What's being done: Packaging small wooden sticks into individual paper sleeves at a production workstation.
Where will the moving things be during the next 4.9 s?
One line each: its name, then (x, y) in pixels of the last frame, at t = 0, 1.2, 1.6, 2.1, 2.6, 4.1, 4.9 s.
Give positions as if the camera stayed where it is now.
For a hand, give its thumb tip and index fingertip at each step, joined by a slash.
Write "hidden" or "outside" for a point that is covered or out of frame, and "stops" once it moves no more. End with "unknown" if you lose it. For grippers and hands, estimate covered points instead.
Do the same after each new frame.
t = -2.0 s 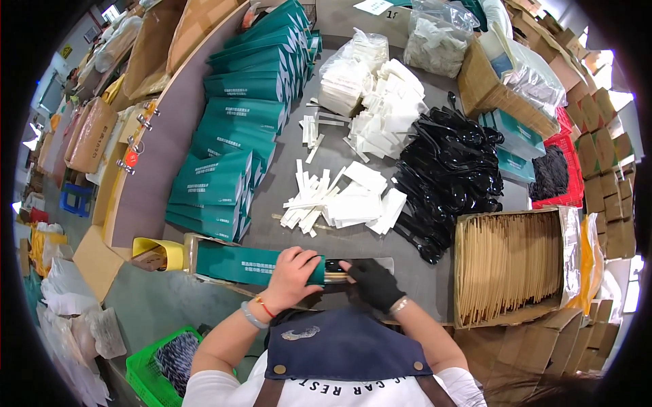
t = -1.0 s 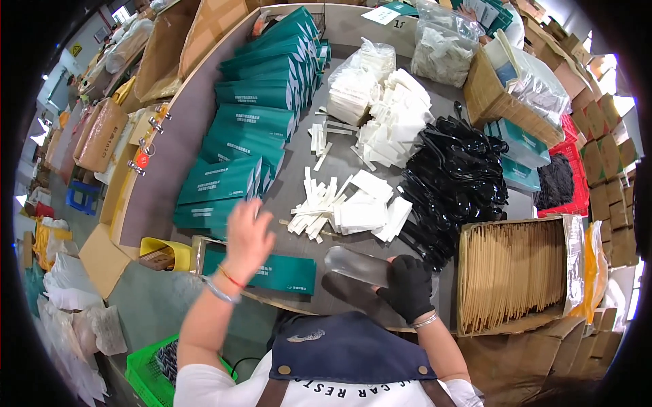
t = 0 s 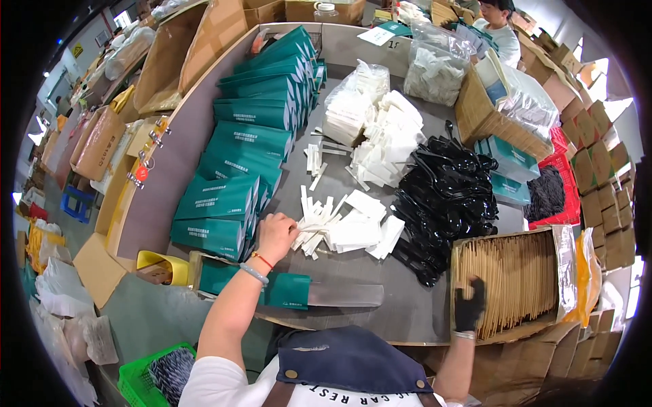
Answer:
metal guide scoop: (344, 295) (344, 295) (344, 295) (344, 295) (344, 295) (334, 294) (357, 292)
teal paper sleeve: (257, 285) (257, 285) (257, 285) (253, 283) (267, 285) (212, 209) (212, 209)
pair of wooden chopsticks: hidden (416, 264) (394, 257) (342, 285) (342, 299) hidden hidden
white napkin and wrapped toothpick: hidden (359, 277) (343, 296) (336, 299) (340, 303) hidden hidden
left hand: (297, 233)/(293, 230) (339, 282)/(336, 274) (326, 315)/(332, 303) (310, 316)/(315, 294) (322, 310)/(327, 281) (312, 294)/(291, 262) (334, 235)/(329, 225)
right hand: (458, 287)/(467, 280) (417, 290)/(416, 289) (417, 279)/(420, 273) (369, 300)/(369, 286) (361, 300)/(358, 293) (336, 311)/(343, 284) (496, 303)/(499, 306)

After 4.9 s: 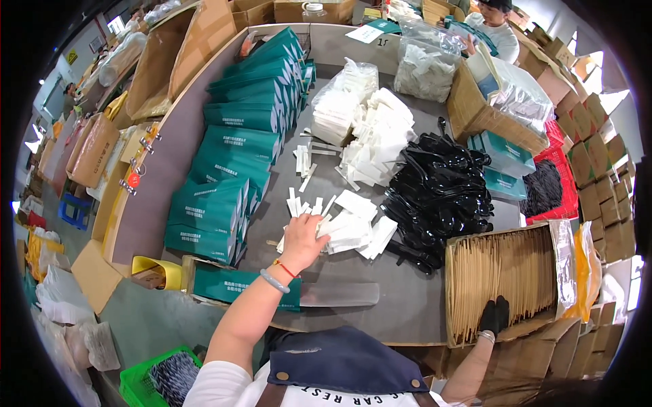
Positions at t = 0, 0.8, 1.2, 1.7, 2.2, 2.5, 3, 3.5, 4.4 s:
metal guide scoop: (339, 295) (339, 295) (339, 295) (339, 295) (339, 295) (339, 295) (339, 295) (339, 295) (353, 281)
teal paper sleeve: (244, 288) (244, 288) (244, 288) (244, 288) (244, 288) (244, 288) (244, 288) (258, 290) (208, 215)
pair of wooden chopsticks: hidden (413, 231) (395, 246) (389, 251) (313, 292) (327, 295) (346, 288) (331, 303) hidden
white napkin and wrapped toothpick: (334, 230) (333, 296) (333, 296) (334, 295) (329, 302) (331, 302) (331, 300) hidden hidden
black plastic spoon: hidden hidden (394, 285) (400, 287) (333, 289) (335, 291) (344, 297) (330, 295) hidden
left hand: (325, 237)/(320, 226) (321, 297)/(320, 291) (317, 301)/(319, 300) (315, 311)/(321, 304) (310, 318)/(318, 304) (307, 320)/(313, 304) (306, 321)/(313, 305) (312, 314)/(316, 283) (255, 244)/(259, 233)
right hand: (494, 301)/(497, 304) (418, 262)/(421, 259) (412, 268)/(418, 264) (414, 269)/(419, 265) (347, 298)/(349, 291) (357, 299)/(357, 290) (376, 300)/(374, 284) (351, 308)/(342, 297) (373, 303)/(387, 278)

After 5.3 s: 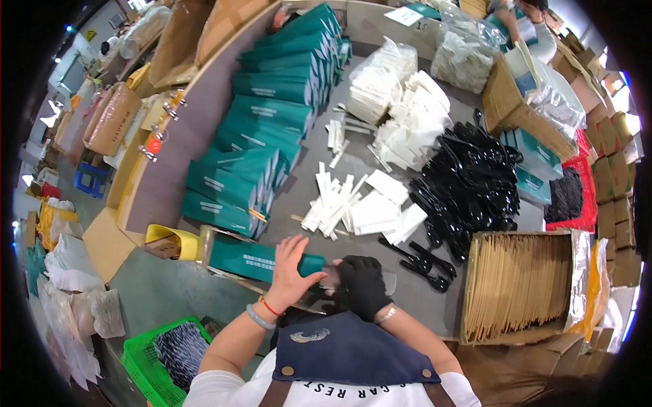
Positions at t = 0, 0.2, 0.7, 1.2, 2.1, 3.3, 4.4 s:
metal guide scoop: (351, 278) (346, 279) (358, 281) (358, 281) (358, 281) (358, 281) (369, 267)
teal paper sleeve: (221, 184) (221, 184) (226, 176) (235, 171) (235, 171) (235, 171) hidden
teal paper sleeve: (265, 263) (267, 265) (267, 265) (267, 265) (267, 265) (265, 264) (254, 233)
pair of wooden chopsticks: hidden hidden hidden hidden (472, 303) (357, 279) hidden
white napkin and wrapped toothpick: hidden hidden hidden hidden (366, 210) (349, 284) hidden
black plastic spoon: hidden hidden hidden (422, 276) (422, 276) (362, 274) hidden
left hand: (321, 270)/(302, 236) (279, 222)/(263, 204) (266, 189)/(245, 164) (331, 198)/(322, 194) (355, 230)/(352, 214) (313, 295)/(320, 268) (302, 261)/(317, 250)
right hand: (334, 293)/(342, 263) (356, 282)/(368, 255) (410, 276)/(424, 257) (507, 297)/(514, 296) (450, 299)/(447, 294) (388, 291)/(386, 278) (386, 291)/(403, 265)

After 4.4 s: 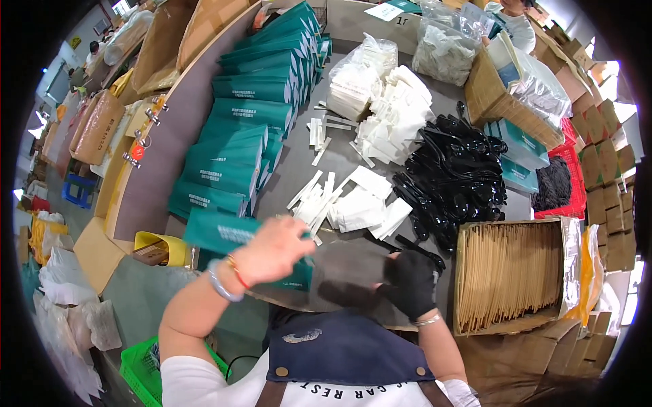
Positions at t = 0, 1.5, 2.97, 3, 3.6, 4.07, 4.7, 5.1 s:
metal guide scoop: (357, 263) (351, 277) (351, 277) (351, 277) (351, 277) (351, 277) (351, 277) (358, 276)
teal paper sleeve: (239, 234) (208, 192) stops
pair of wooden chopsticks: hidden hidden (440, 235) (440, 236) (390, 246) (321, 268) (345, 281) hidden
white napkin and wrapped toothpick: hidden hidden (362, 220) (363, 220) (348, 278) (335, 281) (341, 285) hidden
black plastic spoon: hidden (415, 269) (415, 269) (415, 269) (408, 261) (345, 275) (339, 269) hidden
left hand: (288, 260)/(303, 249) (313, 228)/(307, 228) (346, 229)/(344, 225) (346, 229)/(345, 226) (329, 276)/(332, 268) (314, 300)/(326, 284) (318, 292)/(326, 261) (326, 282)/(339, 270)
right hand: (375, 286)/(390, 259) (456, 272)/(463, 269) (438, 272)/(439, 266) (437, 273)/(439, 266) (409, 270)/(418, 267) (354, 280)/(356, 270) (363, 284)/(365, 281) (345, 290)/(357, 268)

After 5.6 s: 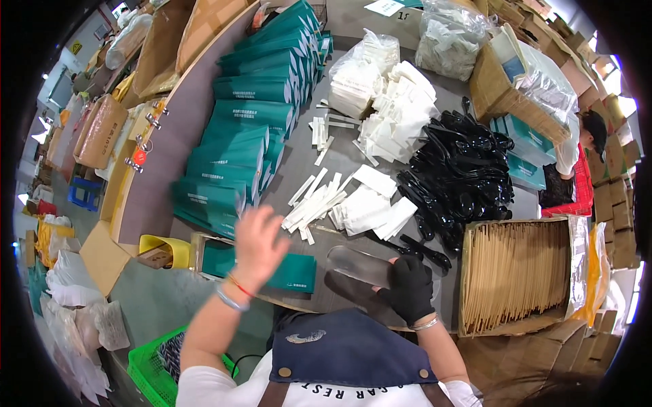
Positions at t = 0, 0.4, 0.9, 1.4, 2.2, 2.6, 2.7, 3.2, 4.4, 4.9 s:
metal guide scoop: (367, 268) (348, 282) (357, 278) (357, 278) (357, 278) (357, 278) (357, 278) (357, 278) (360, 273) (344, 276)
teal paper sleeve: (261, 268) (256, 267) (257, 267) (257, 267) (257, 267) (257, 267) (257, 267) (264, 268) (212, 181) (212, 181)
pair of wooden chopsticks: hidden hidden hidden hidden (375, 231) (329, 263) (331, 259) (339, 278) hidden hidden
white napkin and wrapped toothpick: hidden hidden hidden (357, 213) (351, 278) (342, 282) (340, 280) (337, 283) hidden hidden
black plastic spoon: (398, 250) (398, 250) (398, 250) (398, 250) (384, 244) (342, 274) (340, 270) (337, 270) hidden hidden
left hand: (288, 245)/(281, 221) (313, 274)/(289, 240) (310, 219)/(306, 213) (346, 229)/(343, 221) (336, 280)/(338, 270) (325, 306)/(335, 288) (321, 304)/(330, 285) (322, 294)/(324, 264) (314, 276)/(292, 241) (313, 268)/(298, 238)
right hand: (377, 289)/(392, 263) (363, 299)/(372, 271) (432, 267)/(444, 257) (505, 293)/(509, 292) (396, 253)/(403, 246) (361, 278)/(368, 273) (360, 281)/(363, 269) (356, 290)/(348, 274) (374, 293)/(385, 265) (326, 293)/(331, 263)

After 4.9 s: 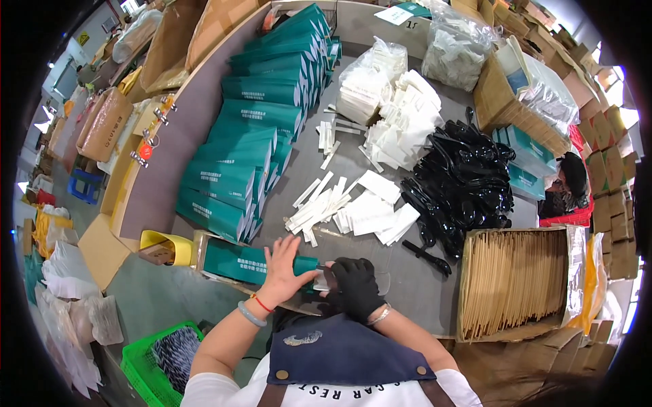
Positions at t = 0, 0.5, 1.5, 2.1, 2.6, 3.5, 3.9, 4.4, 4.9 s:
metal guide scoop: (346, 279) (361, 282) (361, 282) (361, 282) (361, 282) (361, 282) (361, 282) (364, 279) (367, 269)
teal paper sleeve: (260, 266) (258, 267) (258, 267) (258, 267) (258, 267) (258, 267) (268, 269) (279, 270) (215, 203)
pair of wooden chopsticks: hidden hidden (444, 265) (406, 245) (407, 248) (346, 276) (340, 286) hidden hidden
white napkin and wrapped toothpick: hidden hidden (363, 219) (350, 282) (350, 283) (341, 287) hidden hidden hidden
left hand: (314, 271)/(300, 240) (318, 219)/(316, 220) (352, 233)/(346, 223) (334, 284)/(337, 274) (327, 288)/(335, 284) (315, 300)/(323, 285) (321, 298)/(327, 267) (327, 290)/(347, 274) (292, 247)/(287, 220)
right hand: (327, 296)/(333, 266) (501, 296)/(509, 295) (432, 282)/(431, 279) (423, 262)/(429, 258) (420, 264)/(425, 259) (368, 289)/(370, 275) (355, 292)/(350, 282) (348, 296)/(358, 272) (378, 291)/(392, 265)

